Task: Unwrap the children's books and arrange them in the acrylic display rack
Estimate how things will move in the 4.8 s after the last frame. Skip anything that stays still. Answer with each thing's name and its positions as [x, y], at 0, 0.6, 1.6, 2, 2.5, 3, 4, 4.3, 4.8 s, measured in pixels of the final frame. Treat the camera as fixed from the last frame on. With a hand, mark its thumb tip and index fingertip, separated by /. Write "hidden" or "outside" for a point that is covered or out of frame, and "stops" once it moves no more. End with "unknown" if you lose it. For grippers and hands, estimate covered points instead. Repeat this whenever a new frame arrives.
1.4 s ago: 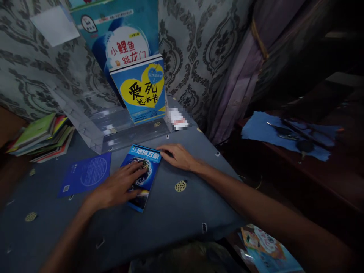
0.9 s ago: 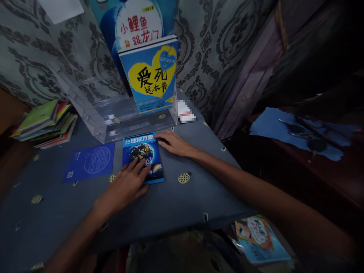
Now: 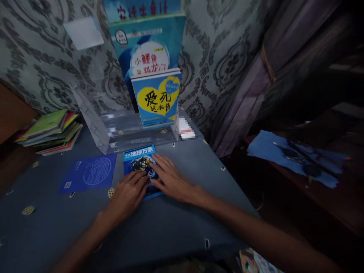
blue book with Earth cover: [143, 173] [144, 172] [144, 174] [143, 169] [145, 157] [148, 161] [160, 153] [161, 145] [162, 121]
left hand: [147, 185]/[149, 177] [140, 175]/[144, 166] [128, 159]/[129, 156] [123, 157]/[127, 155] [115, 154]/[125, 153] [130, 169]/[132, 168] [143, 151]/[141, 141] [147, 149]/[146, 137] [145, 129]/[145, 131]
right hand: [150, 180]/[147, 164] [146, 166]/[143, 156] [148, 172]/[145, 161] [153, 162]/[155, 147] [167, 155]/[163, 152] [170, 158]/[162, 151] [172, 151]/[169, 138] [178, 144]/[173, 132] [178, 123]/[176, 122]

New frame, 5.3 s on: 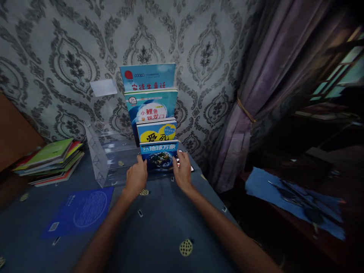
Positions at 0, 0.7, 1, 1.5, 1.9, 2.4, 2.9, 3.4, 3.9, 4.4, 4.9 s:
blue book with Earth cover: [159, 157] [159, 156] [159, 156] [159, 159] [159, 158] [158, 157] [160, 160] [160, 165] [158, 157] stops
left hand: [145, 162]/[142, 162] [144, 161]/[142, 161] [145, 163]/[142, 163] [145, 163]/[140, 164] [144, 162]/[141, 163] [144, 161]/[141, 163] [145, 160]/[139, 160] [146, 161]/[139, 154] [143, 160]/[142, 159] [143, 160]/[143, 161] [144, 160]/[143, 162]
right hand: [174, 157]/[170, 151] [173, 157]/[174, 144] [173, 158]/[175, 144] [175, 157]/[173, 147] [175, 154]/[172, 152] [176, 152]/[174, 149] [179, 149]/[180, 143] [187, 145]/[186, 138] [178, 148]/[176, 148] [175, 152]/[172, 148] [175, 153]/[174, 146]

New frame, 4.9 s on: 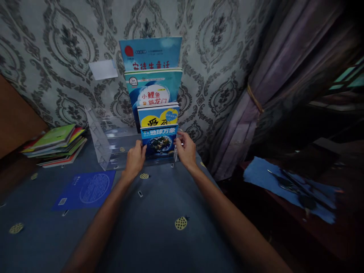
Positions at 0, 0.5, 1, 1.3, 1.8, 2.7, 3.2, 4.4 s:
blue book with Earth cover: [159, 143] [159, 144] [160, 150] stops
thin dark blue booklet: [85, 190] [85, 190] [85, 190] [85, 190] [89, 190] [126, 196] [136, 192] [137, 195]
left hand: [145, 146]/[144, 148] [145, 146]/[143, 147] [146, 153]/[144, 151] [142, 161]/[141, 156] [83, 185]/[73, 180] [116, 196]/[109, 189] [136, 195]/[134, 182] [142, 179]/[138, 175]
right hand: [177, 139]/[176, 133] [172, 140]/[170, 139] [162, 152]/[159, 149] [162, 158]/[159, 156] [154, 181]/[148, 181] [155, 182]/[147, 181] [147, 194]/[143, 183] [146, 199]/[143, 195]

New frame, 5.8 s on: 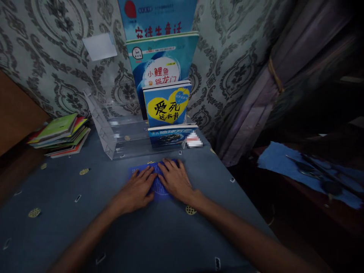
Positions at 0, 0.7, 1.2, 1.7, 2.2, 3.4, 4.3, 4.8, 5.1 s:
left hand: [151, 191]/[158, 175] [141, 178]/[143, 172] [142, 178]/[143, 172] [129, 171]/[137, 163] [127, 173]/[136, 162] [131, 173]/[138, 167] [158, 182]/[165, 176] [172, 209]/[184, 206] [151, 201]/[169, 186]
right hand: [159, 173]/[157, 164] [147, 178]/[142, 170] [163, 173]/[165, 161] [165, 172]/[167, 162] [134, 188]/[127, 185] [138, 190]/[133, 182] [173, 168]/[166, 163] stops

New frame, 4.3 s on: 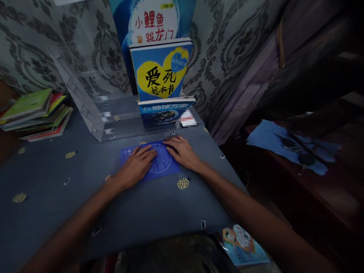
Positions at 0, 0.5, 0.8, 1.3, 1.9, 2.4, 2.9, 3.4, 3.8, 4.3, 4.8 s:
thin dark blue booklet: [149, 161] [149, 162] [148, 160] [148, 150] [154, 160] stops
left hand: [151, 162]/[158, 155] [166, 185]/[177, 182] [145, 179]/[162, 165] [138, 164]/[151, 152] [139, 155]/[134, 150] [138, 154]/[139, 149] [136, 155]/[140, 147] [137, 154]/[139, 150] [137, 154]/[139, 150] [152, 148]/[159, 145] [157, 161]/[170, 162]
right hand: [166, 147]/[160, 143] [167, 149]/[160, 143] [167, 149]/[160, 143] [178, 130]/[165, 132] [161, 151]/[163, 150] [164, 151]/[164, 149] [139, 153]/[128, 142] [143, 151]/[135, 141] [161, 143]/[154, 136] [165, 137]/[157, 129] [165, 138]/[157, 129]

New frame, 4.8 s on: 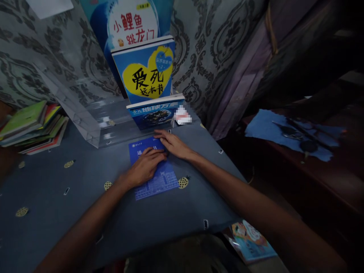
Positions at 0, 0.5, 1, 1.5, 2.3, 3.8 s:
thin dark blue booklet: [152, 165] [151, 165] [153, 166] [150, 166] [150, 165] [157, 139]
left hand: [154, 163]/[168, 162] [161, 193]/[181, 198] [128, 152]/[136, 148] [127, 153]/[137, 150] [134, 153]/[136, 148] [143, 138]/[145, 135]
right hand: [160, 139]/[152, 131] [159, 142]/[151, 132] [151, 151]/[141, 146] [139, 192]/[128, 190] [164, 178]/[158, 177] [171, 127]/[172, 130]

